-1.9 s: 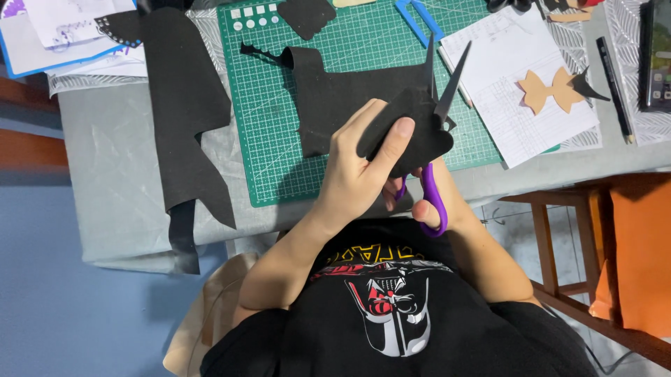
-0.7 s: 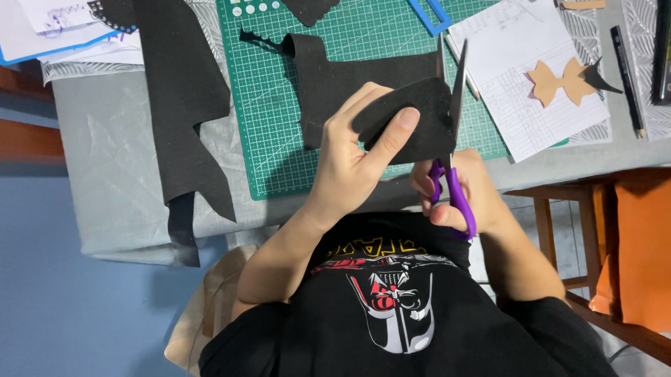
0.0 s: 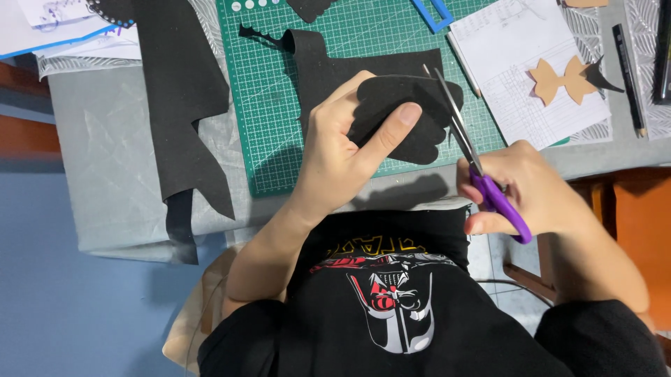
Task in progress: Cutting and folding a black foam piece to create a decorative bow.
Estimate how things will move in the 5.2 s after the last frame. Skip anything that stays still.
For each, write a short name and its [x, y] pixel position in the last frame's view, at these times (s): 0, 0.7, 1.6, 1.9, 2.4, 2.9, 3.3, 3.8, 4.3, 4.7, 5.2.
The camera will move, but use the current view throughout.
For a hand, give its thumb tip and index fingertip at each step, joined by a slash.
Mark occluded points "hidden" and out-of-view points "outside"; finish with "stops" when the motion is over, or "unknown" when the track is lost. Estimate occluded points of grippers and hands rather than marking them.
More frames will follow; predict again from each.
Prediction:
purple-handled scissors: [475, 164] [492, 170] [457, 139] [455, 138] [457, 143] [461, 153] [477, 160] [457, 138] [421, 176] [465, 127] [487, 150]
small scalloped black foam piece: [409, 117] [408, 114] [445, 143] [445, 142] [434, 139] [420, 134] [406, 128] [363, 119] [343, 122] [390, 161] [407, 175]
left hand: [414, 114]/[419, 103] [414, 116]/[411, 106] [434, 122]/[434, 129] [431, 121]/[431, 129] [424, 114]/[423, 120] [418, 110]/[413, 117] [407, 107]/[398, 114] [357, 93]/[359, 98] [329, 103]/[331, 120] [383, 147]/[385, 150] [349, 184]/[351, 189]
right hand: [462, 237]/[486, 207] [483, 239]/[520, 213] [443, 218]/[402, 170] [435, 212]/[401, 177] [438, 216]/[418, 182] [439, 217]/[454, 205] [458, 224]/[476, 212] [427, 169]/[448, 174] [409, 217]/[414, 204] [411, 161]/[435, 157] [439, 177]/[460, 177]

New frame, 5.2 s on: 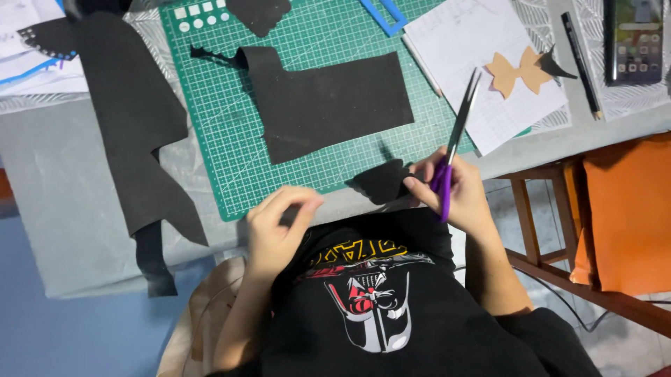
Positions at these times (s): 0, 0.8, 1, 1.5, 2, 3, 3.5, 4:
purple-handled scissors: [451, 152] [431, 87] [403, 30] [393, 15] [464, 132] [428, 138] [557, 111] [562, 100]
small scalloped black foam piece: [381, 181] [371, 118] [351, 57] [316, 34] stops
black foam sheet with a narrow tail: [330, 107] [330, 107] [330, 107] [330, 107] [305, 115] [77, 111] [93, 105] [79, 108]
left hand: [318, 199]/[321, 203] [305, 218]/[306, 222] [279, 208]/[279, 206] [234, 116]/[223, 96] [252, 99]/[238, 79] [49, 187]/outside [153, 169]/[147, 141] [178, 164]/[163, 139]
right hand: [409, 181]/[429, 180] [394, 117]/[417, 113] [374, 60]/[394, 54] [368, 50]/[394, 42] [429, 165]/[442, 145] [426, 172]/[429, 120] [562, 148]/[592, 107] [576, 129]/[584, 109]

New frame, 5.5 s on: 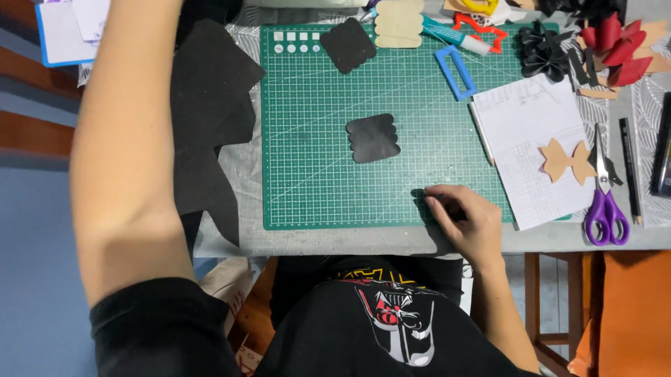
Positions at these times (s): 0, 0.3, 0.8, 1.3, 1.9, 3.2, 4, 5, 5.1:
small scalloped black foam piece: [373, 138] [373, 138] [374, 132] [416, 137] [410, 133] stops
long grey thread spool: hidden hidden [227, 19] [331, 68] [337, 73] [280, 59] [271, 77] [278, 147] [278, 144]
left hand: [323, 55]/[328, 48] [310, 32]/[316, 33] [283, 0]/[296, 16] [334, 57]/[349, 57] [349, 64]/[360, 55] [275, 66]/[292, 65] [301, 75]/[301, 69] [296, 164]/[303, 160] [290, 161]/[301, 157]
right hand: [428, 197]/[428, 189] [430, 196]/[431, 189] [368, 182]/[367, 134] [411, 157]/[420, 113] [363, 76]/[369, 77] [494, 51]/[490, 54] [562, 143]/[553, 154] outside outside

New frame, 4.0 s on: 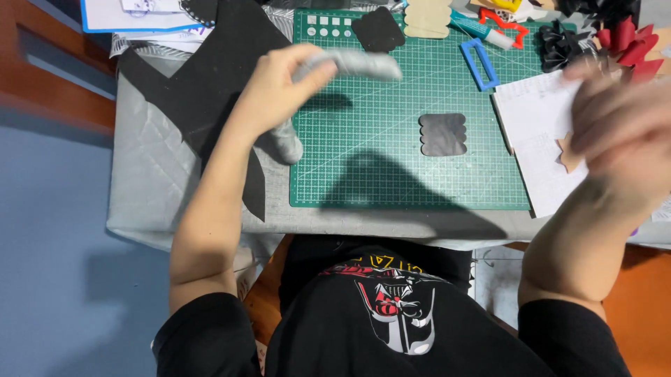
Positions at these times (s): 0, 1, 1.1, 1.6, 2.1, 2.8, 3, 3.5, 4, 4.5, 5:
long grey thread spool: [304, 71] [311, 140] [312, 137] [360, 70] [346, 114] [251, 31] [268, 47] [200, 28] [322, 61] stops
left hand: [332, 71]/[331, 65] [323, 159]/[328, 156] [318, 156]/[328, 152] [362, 59]/[382, 83] [361, 152]/[341, 127] [213, 22]/outside [239, 32]/[263, 21] [190, 27]/[178, 8] [303, 73]/[257, 18] [313, 59]/[308, 72] [266, 112]/[258, 91]
right hand: [598, 151]/[584, 162] outside [519, 1]/[523, 4] [369, 161]/[354, 110] [519, 13]/[482, 39] [513, 29]/[505, 47] [531, 31]/[522, 45] [559, 109]/[555, 118] [476, 65]/[470, 86] [464, 64]/[461, 77] [476, 116]/[482, 102]

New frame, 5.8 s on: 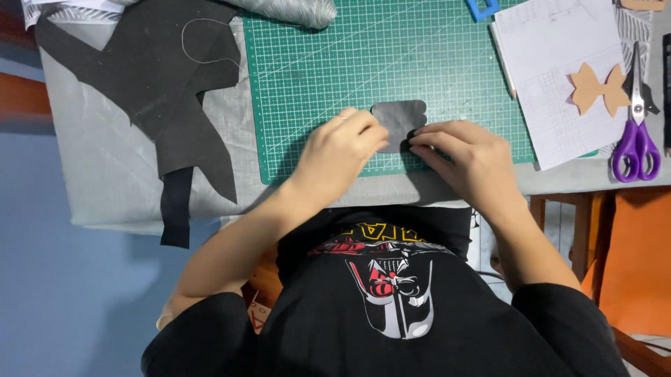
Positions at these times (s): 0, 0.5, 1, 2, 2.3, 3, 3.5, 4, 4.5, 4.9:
left hand: [385, 138]/[378, 138] [386, 145]/[380, 147] [381, 135]/[381, 147] [392, 141]/[388, 135] [387, 139]/[386, 136] [376, 128]/[383, 139] [386, 135]/[383, 132] [384, 126]/[384, 122] [378, 111]/[383, 125] [385, 107]/[380, 120]
right hand: [419, 146]/[419, 142] [415, 148]/[415, 144] [415, 146]/[415, 141] [415, 140]/[416, 132] [413, 138]/[414, 130] [409, 134]/[412, 131] [413, 134]/[415, 130] [415, 128]/[415, 120] [410, 115]/[414, 115] [412, 120]/[414, 105]

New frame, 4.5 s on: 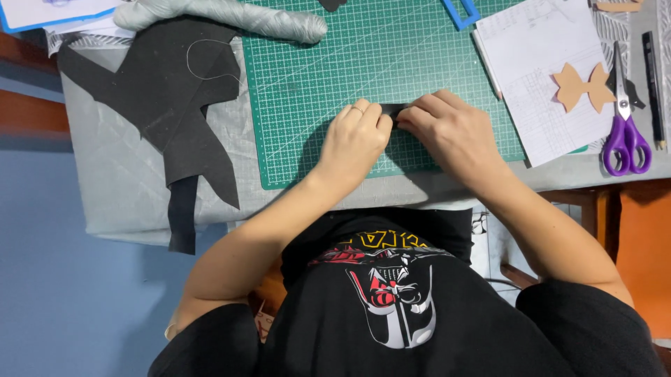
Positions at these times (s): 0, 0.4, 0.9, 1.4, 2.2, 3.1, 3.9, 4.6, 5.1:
small scalloped black foam piece: [393, 115] [395, 116] [394, 115] [393, 115] [399, 116] [406, 138] [405, 127] stops
left hand: [372, 114]/[378, 127] [379, 110]/[375, 122] [382, 111]/[376, 117] [379, 111]/[380, 117] [384, 118]/[388, 118] [381, 142]/[383, 140] [398, 149]/[388, 150] [392, 145]/[389, 146] [390, 135]/[389, 144]
right hand: [404, 116]/[408, 116] [407, 121]/[408, 107] [407, 121]/[407, 108] [404, 119]/[407, 110] [482, 88]/[495, 82] [445, 128]/[434, 125] [415, 153]/[415, 148] [419, 151]/[418, 145] [421, 142]/[420, 140]

